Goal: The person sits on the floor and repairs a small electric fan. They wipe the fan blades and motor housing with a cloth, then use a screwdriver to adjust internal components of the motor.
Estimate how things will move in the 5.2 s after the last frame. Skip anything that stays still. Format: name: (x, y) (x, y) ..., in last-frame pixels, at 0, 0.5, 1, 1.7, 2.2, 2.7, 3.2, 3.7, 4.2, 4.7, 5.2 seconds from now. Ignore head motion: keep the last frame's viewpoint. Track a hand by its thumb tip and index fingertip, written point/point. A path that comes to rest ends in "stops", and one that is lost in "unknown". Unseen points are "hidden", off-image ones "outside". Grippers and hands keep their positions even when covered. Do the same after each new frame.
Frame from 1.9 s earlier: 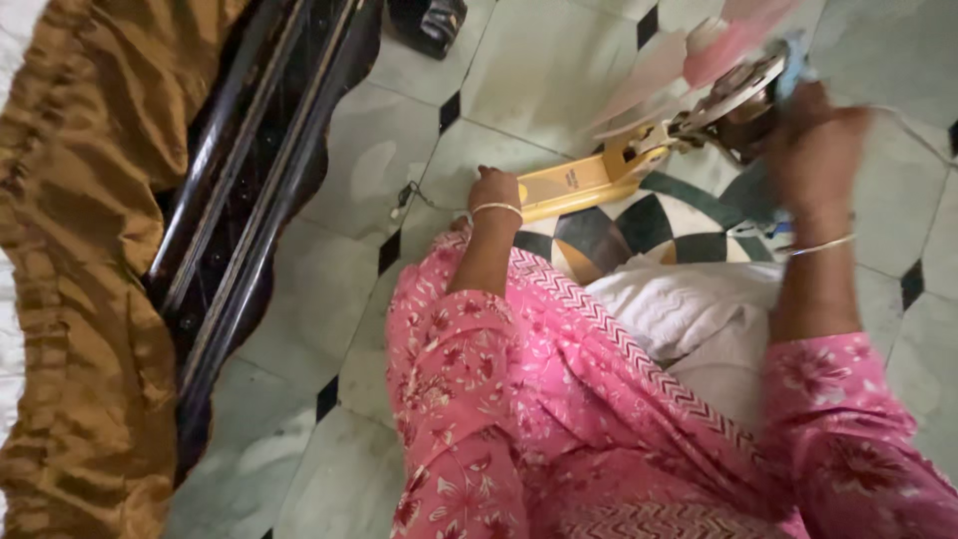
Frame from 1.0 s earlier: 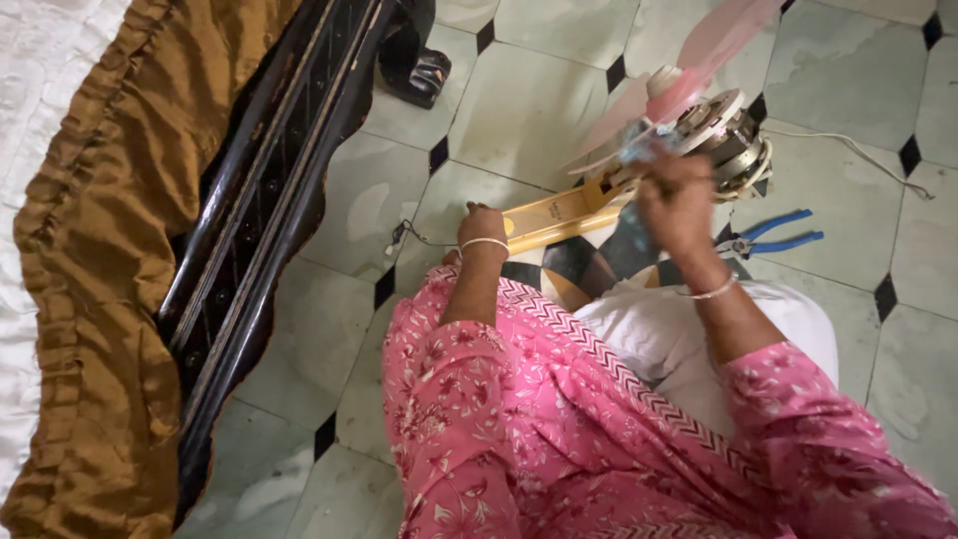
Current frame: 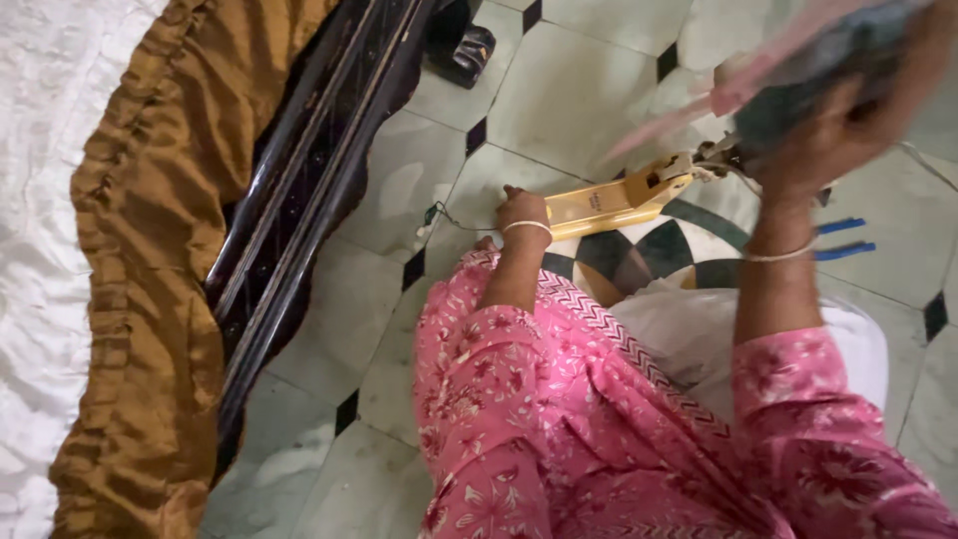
small electric fan with pink blades: (716, 147) (728, 131) (774, 133) (766, 150) (749, 145) (747, 147) (753, 146) (727, 143) (766, 155) (754, 161) (766, 154)
blue patterned cloth: (820, 78) (794, 42) (697, 57) (600, 209) hidden hidden hidden (794, 133) (699, 115) (671, 109) (708, 138)
left hand: (528, 214)/(521, 197) (532, 209)/(526, 197) (534, 207)/(527, 192) (547, 214)/(536, 200) (635, 186)/(625, 148) (612, 174)/(617, 172) (605, 177)/(610, 171) (627, 180)/(632, 171) (619, 182)/(633, 161) (629, 179)/(634, 164) (634, 177)/(634, 167)
right hand: (855, 67)/(911, 29) (809, 32)/outside (693, 101)/(686, 70) (588, 254)/(568, 215) (573, 258)/(568, 248) (567, 259)/(561, 246) (564, 253)/(566, 241) (818, 160)/(857, 127) (700, 107)/(767, 76) (640, 148)/(674, 99) (652, 189)/(693, 150)

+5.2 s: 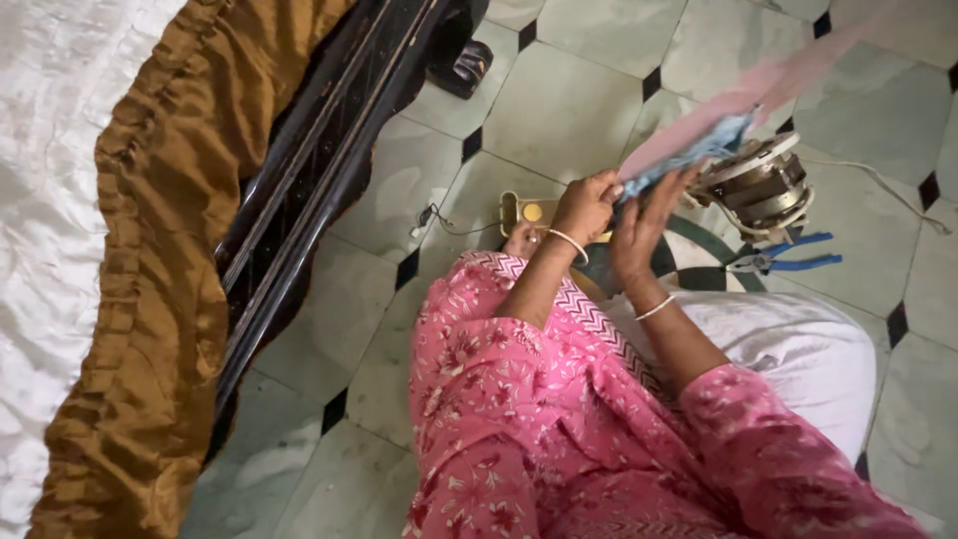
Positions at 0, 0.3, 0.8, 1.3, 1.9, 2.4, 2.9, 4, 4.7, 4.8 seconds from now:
small electric fan with pink blades: (742, 171) (744, 174) (739, 176) (766, 180) (753, 218) (739, 220) (666, 233) (594, 179) (713, 152) (712, 163)
blue patterned cloth: (692, 153) (722, 41) (690, 138) (729, 75) (665, 162) (603, 191) (566, 178) (622, 269) (744, 260) (740, 275)
left hand: (622, 187)/(622, 177) (628, 187)/(633, 177) (616, 188)/(627, 181) (621, 200)/(624, 199) (665, 189)/(666, 166) (680, 196)/(677, 188) (659, 193)/(653, 185) (578, 142)/(572, 142) (603, 133)/(602, 128) (598, 135)/(601, 131)
right hand: (639, 198)/(679, 162) (683, 104)/(718, 56) (630, 194)/(643, 161) (778, 61)/(773, 46) (672, 149)/(673, 179) (628, 197)/(626, 184) (591, 241)/(583, 212) (619, 229)/(623, 193) (737, 213)/(796, 154) (731, 227)/(803, 170)

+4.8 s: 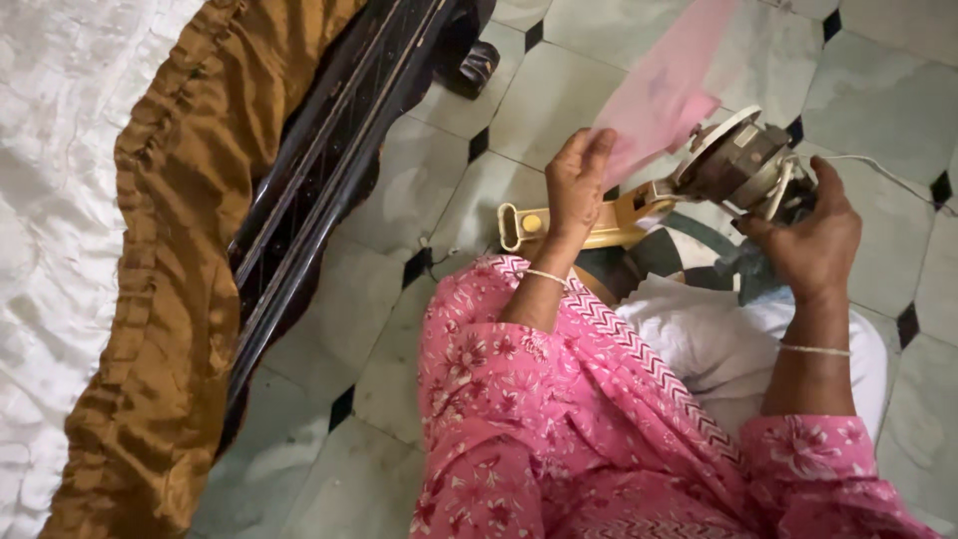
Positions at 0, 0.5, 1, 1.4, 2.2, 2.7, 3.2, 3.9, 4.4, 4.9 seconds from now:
small electric fan with pink blades: (724, 159) (736, 205) (743, 194) (722, 180) (733, 200) (747, 204) (727, 197) (679, 197) (676, 191) (682, 183)
blue patterned cloth: (753, 269) (765, 321) (765, 314) (751, 299) (792, 315) (607, 201) (627, 105) (544, 202) (572, 84) (805, 130)
left hand: (610, 132)/(613, 128) (624, 151)/(628, 147) (615, 151)/(613, 161) (592, 161)/(592, 181) (614, 196)/(612, 207) (609, 197)/(600, 198) (566, 210)/(578, 223) (546, 217)/(549, 202) (537, 210)/(551, 215) (532, 206)/(546, 214)
right hand: (744, 222)/(816, 165) (737, 276)/(813, 220) (753, 261)/(815, 215) (743, 243)/(786, 197) (761, 274)/(809, 223) (636, 217)/(676, 151) (638, 127)/(671, 71) (561, 218)/(566, 173) (570, 117)/(571, 67) (800, 170)/(807, 141)

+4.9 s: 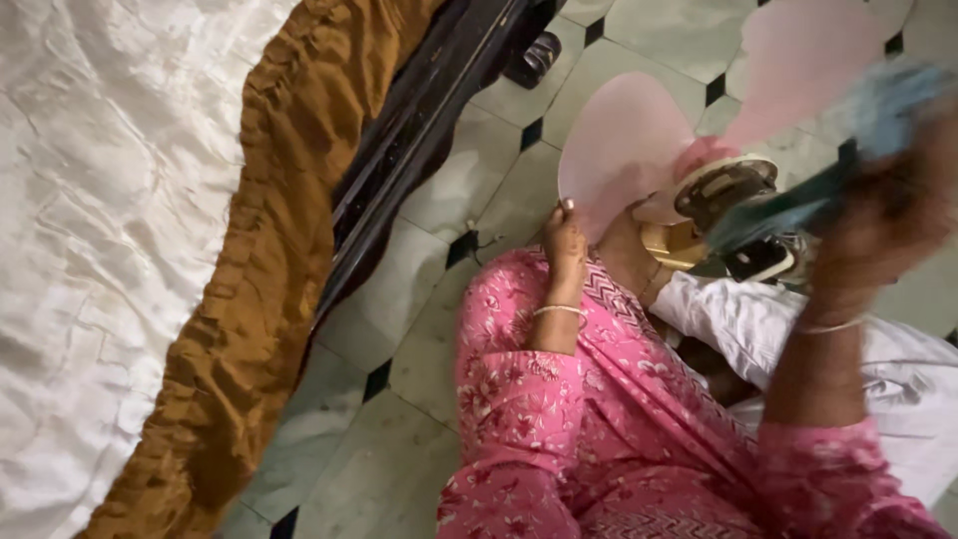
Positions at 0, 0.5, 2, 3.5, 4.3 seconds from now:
small electric fan with pink blades: (721, 189) (657, 203) (665, 203) (666, 196) (670, 191)
blue patterned cloth: (868, 135) (714, 205) (866, 55) (716, 218) (765, 248)
left hand: (570, 202)/(582, 212) (618, 206)/(599, 190) (674, 235)/(589, 199) (644, 217)/(626, 184) (639, 214)/(606, 195)
right hand: (861, 173)/(869, 146) (736, 191)/(734, 162) (819, 110)/(861, 67) (694, 212)/(694, 186) (769, 215)/(776, 205)

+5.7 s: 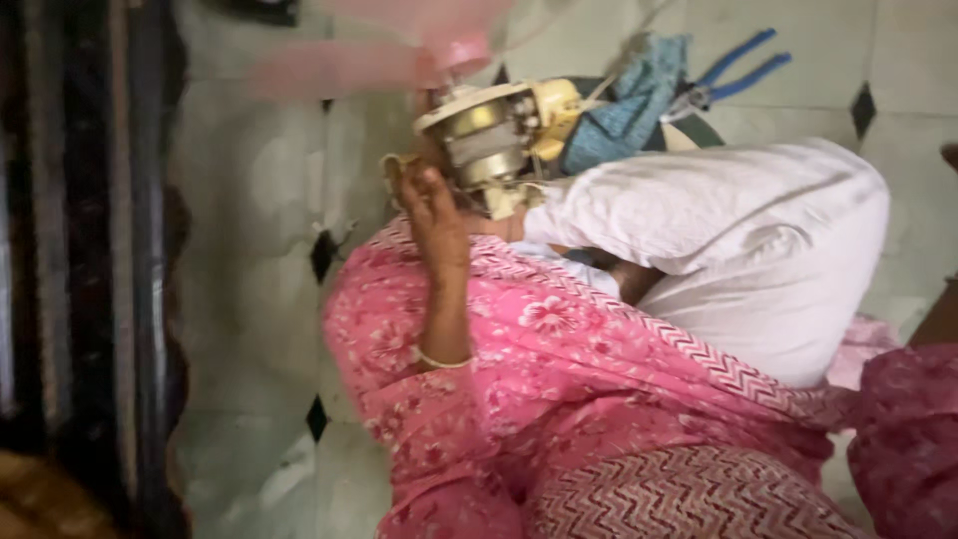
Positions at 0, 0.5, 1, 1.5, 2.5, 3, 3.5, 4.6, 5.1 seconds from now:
small electric fan with pink blades: (479, 127) (418, 124) (483, 95) (475, 95) (469, 92) (471, 94) (474, 88) stops
green-handled screwdriver: hidden hidden (914, 152) (702, 174) (608, 168) (618, 164) (604, 161) (580, 168) (585, 165)
left hand: (432, 177)/(415, 163) (362, 167)/(347, 151) (427, 128)/(432, 127) (521, 163)/(500, 130) (533, 182)/(402, 114) (534, 174)/(407, 110) (540, 175)/(410, 109) (541, 169)/(430, 106) (540, 156)/(436, 97)

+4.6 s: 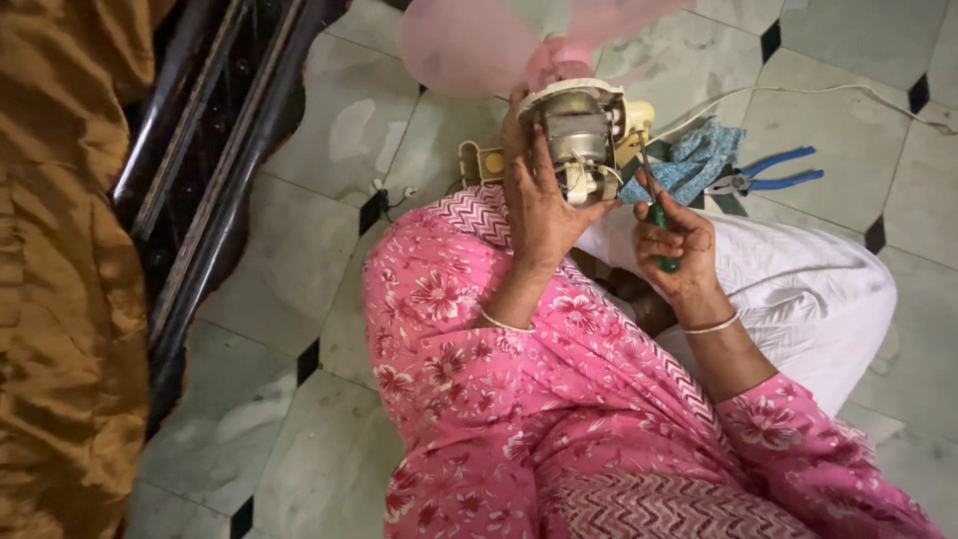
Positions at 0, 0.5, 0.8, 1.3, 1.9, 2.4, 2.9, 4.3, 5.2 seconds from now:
green-handled screwdriver: (654, 207) (659, 205) (664, 154) (677, 187) (674, 187) (682, 188) (678, 188) (647, 186) (655, 188)
left hand: (619, 200)/(533, 124) (622, 188)/(547, 115) (626, 194)/(558, 112) (674, 183)/(672, 196) (676, 156)/(686, 160) (667, 101)/(668, 105) (659, 98)/(661, 99) (658, 202)/(633, 184) (549, 159)/(540, 129)
right hand: (668, 196)/(642, 174) (674, 192)/(644, 176) (673, 181)/(676, 156) (676, 195)/(672, 164) (698, 196)/(691, 208) (681, 199)/(687, 181) (677, 207)/(673, 196) (660, 211)/(663, 186) (648, 204)/(660, 182)

